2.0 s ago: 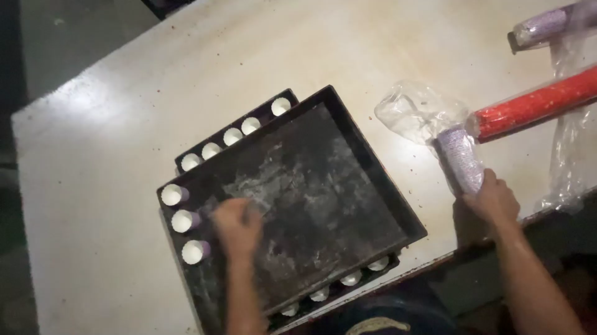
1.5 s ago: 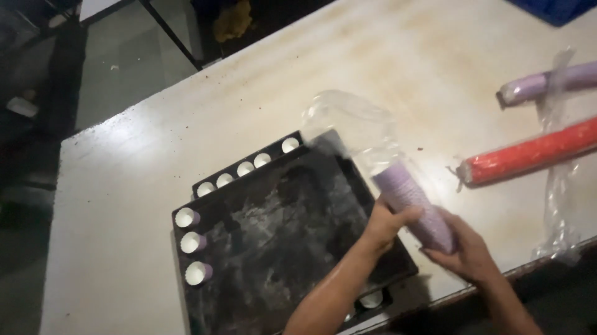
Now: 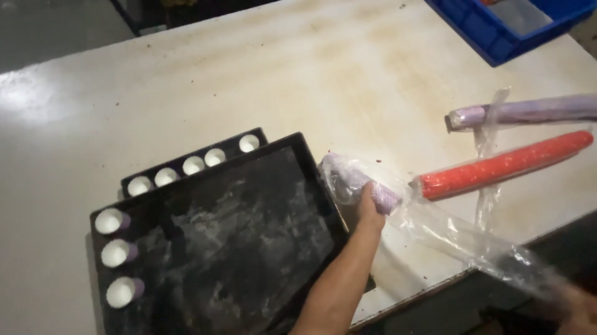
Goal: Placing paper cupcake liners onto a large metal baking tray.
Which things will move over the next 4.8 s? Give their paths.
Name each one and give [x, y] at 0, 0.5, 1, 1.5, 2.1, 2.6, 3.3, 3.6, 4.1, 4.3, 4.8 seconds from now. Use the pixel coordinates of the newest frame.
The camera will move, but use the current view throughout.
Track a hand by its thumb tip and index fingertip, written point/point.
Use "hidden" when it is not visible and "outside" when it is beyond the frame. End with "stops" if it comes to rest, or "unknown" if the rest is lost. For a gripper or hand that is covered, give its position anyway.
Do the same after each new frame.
stack of purple patterned cupcake liners: [362, 184] [388, 154] [431, 162] [523, 169] [442, 183] outside outside outside outside outside outside
clear plastic sleeve: [452, 233] [414, 221] [424, 198] [441, 248] [418, 261] [418, 261] hidden hidden hidden hidden hidden
left hand: [369, 183]/[374, 184] [403, 178]/[375, 153] [417, 182]/[424, 159] [457, 239]/[462, 233] [416, 252]/[412, 177] outside/[287, 295] outside outside outside outside outside
right hand: [578, 286]/[583, 286] [474, 222]/[483, 210] [439, 180]/[420, 150] [558, 172]/[532, 153] [437, 194]/[428, 171] [306, 274]/[305, 270] outside outside [192, 257]/[196, 248] [186, 262]/[191, 252] [189, 276]/[194, 259]

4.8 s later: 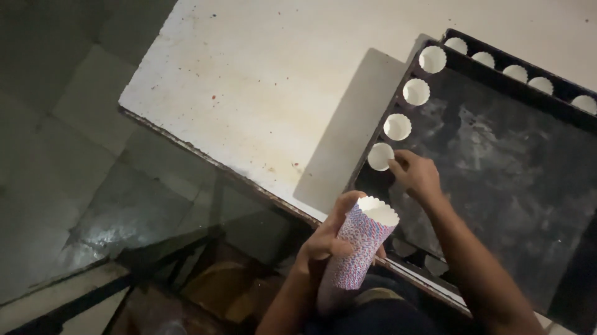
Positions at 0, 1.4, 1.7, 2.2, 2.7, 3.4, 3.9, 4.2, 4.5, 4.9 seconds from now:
stack of purple patterned cupcake liners: [356, 251] [359, 255] [360, 251] [337, 252] [358, 260] [360, 261] [357, 261] [342, 260] [339, 259] [352, 259]
purple paper cupcake liner: hidden hidden hidden [373, 186] [359, 177] stops
purple paper cupcake liner: hidden hidden hidden hidden hidden hidden hidden [418, 175] [389, 207] [383, 212]
left hand: [346, 256]/[364, 191] [355, 254]/[369, 195] [353, 252]/[368, 195] [331, 245]/[334, 187] [359, 250]/[371, 201] [362, 253]/[375, 204] [359, 255]/[370, 203] [342, 251]/[352, 200] [336, 247]/[342, 196] [355, 246]/[366, 201]
right hand: [389, 162]/[396, 152] [378, 203]/[374, 198] [385, 197]/[383, 192] [388, 183]/[392, 177] [381, 214]/[378, 206] [383, 214]/[385, 208] [395, 216]/[384, 199] [435, 168]/[437, 161] [401, 201]/[404, 195] [390, 202]/[387, 195]

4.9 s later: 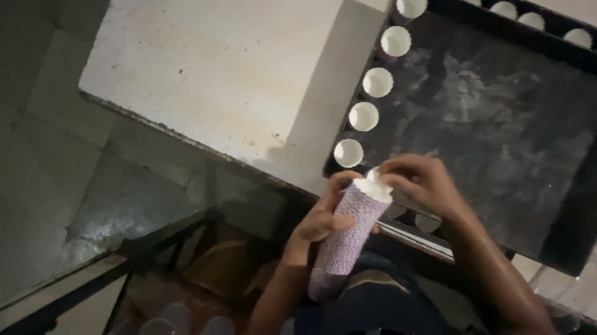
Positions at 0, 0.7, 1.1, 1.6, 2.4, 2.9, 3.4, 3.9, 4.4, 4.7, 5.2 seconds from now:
stack of purple patterned cupcake liners: [349, 237] [337, 244] [356, 244] [363, 245] [358, 248] [386, 265] [400, 269] [415, 271] [425, 272] stops
purple paper cupcake liner: [348, 153] [352, 162] [366, 159] stops
purple paper cupcake liner: [375, 175] [375, 175] [375, 175] [375, 175] [375, 175] [375, 175] [391, 176] [401, 180] stops
purple paper cupcake liner: hidden hidden hidden hidden [425, 202] [444, 195] stops
purple paper cupcake liner: hidden hidden hidden hidden hidden hidden hidden hidden hidden [473, 196] [445, 200]
left hand: [351, 225]/[361, 176] [328, 236]/[342, 185] [359, 232]/[369, 183] [366, 232]/[381, 185] [360, 239]/[374, 193] [399, 254]/[414, 217] [404, 259]/[411, 216] [427, 260]/[428, 214] [440, 261]/[439, 218] [428, 263]/[426, 215] [431, 263]/[428, 218]
right hand: [388, 174]/[385, 167] [359, 158]/[361, 148] [372, 193]/[369, 186] [388, 197]/[385, 191] [434, 197]/[441, 189] [414, 229]/[417, 224] [411, 195]/[395, 175] [434, 228]/[425, 216] [442, 225]/[439, 215] [478, 179]/[477, 174] [443, 188]/[449, 178]

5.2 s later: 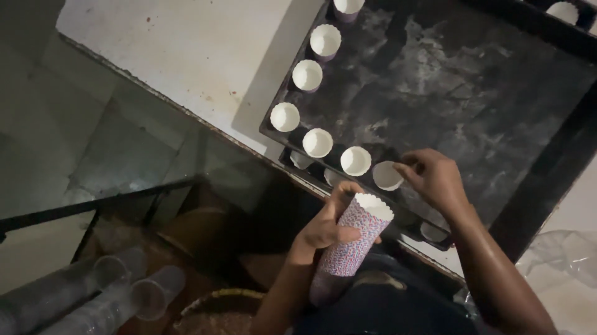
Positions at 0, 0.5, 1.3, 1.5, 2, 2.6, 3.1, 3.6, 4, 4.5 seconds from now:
stack of purple patterned cupcake liners: [350, 246] [353, 249] [352, 244] [351, 245] [355, 248] [360, 250] [367, 251] [370, 253] [372, 256] [377, 255]
purple paper cupcake liner: hidden hidden hidden hidden hidden [443, 205] [426, 208] [431, 209] stops
left hand: [357, 236]/[364, 193] [360, 235]/[369, 194] [358, 236]/[367, 187] [356, 235]/[366, 188] [364, 240]/[374, 197] [374, 238]/[386, 203] [381, 240]/[393, 208] [386, 244]/[398, 211] [389, 247]/[402, 214] [396, 249]/[413, 209]
right hand: [397, 168]/[405, 158] [376, 205]/[375, 197] [418, 186]/[420, 179] [422, 189]/[424, 183] [407, 190]/[416, 187] [457, 197]/[455, 192] [426, 203]/[429, 192] [420, 213]/[418, 208] [403, 225]/[407, 216] [438, 218]/[439, 210]

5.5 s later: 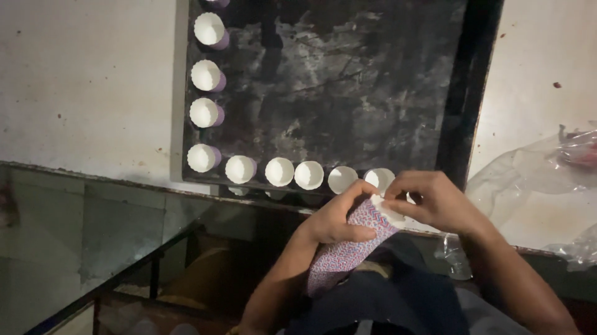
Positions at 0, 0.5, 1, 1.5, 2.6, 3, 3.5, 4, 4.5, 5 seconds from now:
stack of purple patterned cupcake liners: [354, 244] [342, 244] [339, 242] [312, 253] [287, 264] [277, 266] [274, 263] [277, 262] [283, 259] [289, 259]
purple paper cupcake liner: [309, 175] [309, 175] [309, 175] [309, 175] [298, 185] [291, 190] [291, 187] [275, 191] stops
purple paper cupcake liner: [379, 181] [379, 181] [379, 181] [372, 186] [355, 198] stops
purple paper cupcake liner: hidden [444, 182] [439, 190] hidden [421, 211] stops
left hand: [369, 234]/[381, 196] [359, 228]/[375, 199] [355, 226]/[371, 199] [306, 254]/[328, 197] [278, 266]/[295, 203] [268, 269]/[283, 206] [265, 265]/[281, 202] [269, 263]/[286, 203] [276, 262]/[292, 202] [285, 255]/[293, 206]
right hand: [389, 208]/[388, 199] [453, 178]/[458, 173] [443, 183]/[450, 175] [379, 178]/[378, 162] [318, 169]/[324, 152] [305, 169]/[312, 155] [309, 163]/[317, 149] [325, 157]/[334, 146] [338, 158]/[348, 148] [346, 161]/[357, 147]

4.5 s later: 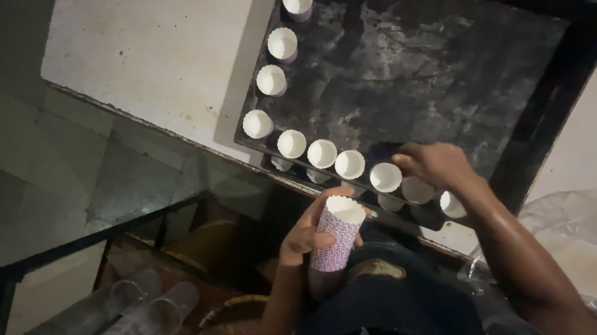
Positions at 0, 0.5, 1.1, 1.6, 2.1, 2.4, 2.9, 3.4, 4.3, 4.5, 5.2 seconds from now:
stack of purple patterned cupcake liners: [335, 242] [338, 244] [344, 232] [308, 218] [293, 204] [294, 203] [310, 210] [309, 215] [323, 230] stops
purple paper cupcake liner: [271, 80] [271, 80] [271, 80] [271, 80] [264, 94] [243, 95] stops
purple paper cupcake liner: hidden hidden hidden [305, 116] [283, 116] stops
purple paper cupcake liner: hidden hidden hidden hidden hidden hidden hidden [359, 138] [329, 127] stops
purple paper cupcake liner: hidden hidden hidden hidden hidden hidden hidden hidden [358, 201] [377, 170] [359, 198]
left hand: [331, 242]/[351, 190] [338, 238]/[349, 193] [348, 227]/[354, 184] [311, 210]/[321, 169] [295, 199]/[307, 158] [295, 199]/[310, 160] [316, 203]/[333, 167] [314, 209]/[328, 170] [332, 218]/[344, 182] [330, 220]/[341, 191] [333, 211]/[355, 192]
right hand: [394, 159]/[401, 154] [405, 164]/[414, 154] [360, 195]/[356, 187] [352, 107]/[357, 100] [308, 100]/[315, 86] [315, 103]/[323, 88] [333, 176]/[336, 168] [378, 131]/[384, 124] [361, 188]/[358, 183] [391, 156]/[389, 150] [360, 182]/[356, 178]

